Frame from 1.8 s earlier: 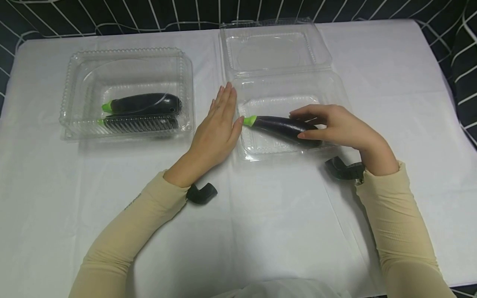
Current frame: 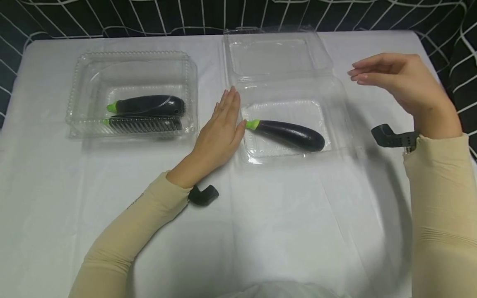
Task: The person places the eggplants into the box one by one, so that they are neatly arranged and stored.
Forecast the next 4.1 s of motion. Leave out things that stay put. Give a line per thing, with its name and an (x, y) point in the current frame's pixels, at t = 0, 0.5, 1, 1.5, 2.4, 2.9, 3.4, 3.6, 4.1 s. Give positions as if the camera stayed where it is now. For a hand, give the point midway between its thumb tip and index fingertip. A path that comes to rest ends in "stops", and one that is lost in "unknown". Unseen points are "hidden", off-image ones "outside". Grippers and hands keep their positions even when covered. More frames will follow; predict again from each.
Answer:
clear plastic clamshell box with hinged lid: (287, 91) (287, 91) (287, 91) (287, 91) (287, 86) (290, 82) (290, 81) (292, 82) hidden
right hand: (353, 82) (345, 70) (336, 67) (333, 71) (333, 69) (339, 63) (343, 62) (345, 65) unknown

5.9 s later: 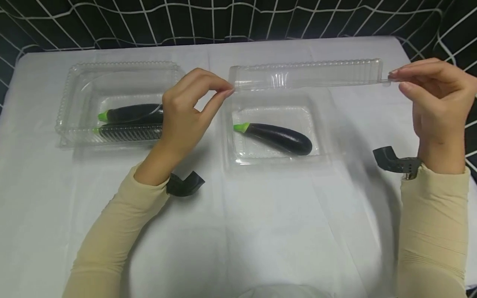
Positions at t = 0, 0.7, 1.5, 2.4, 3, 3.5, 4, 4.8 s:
left hand: (243, 93) (241, 127) (240, 141) (239, 145) (242, 147) (242, 149) (246, 154) unknown
right hand: (390, 83) (372, 118) (356, 132) (348, 135) (347, 135) (341, 134) (335, 142) unknown

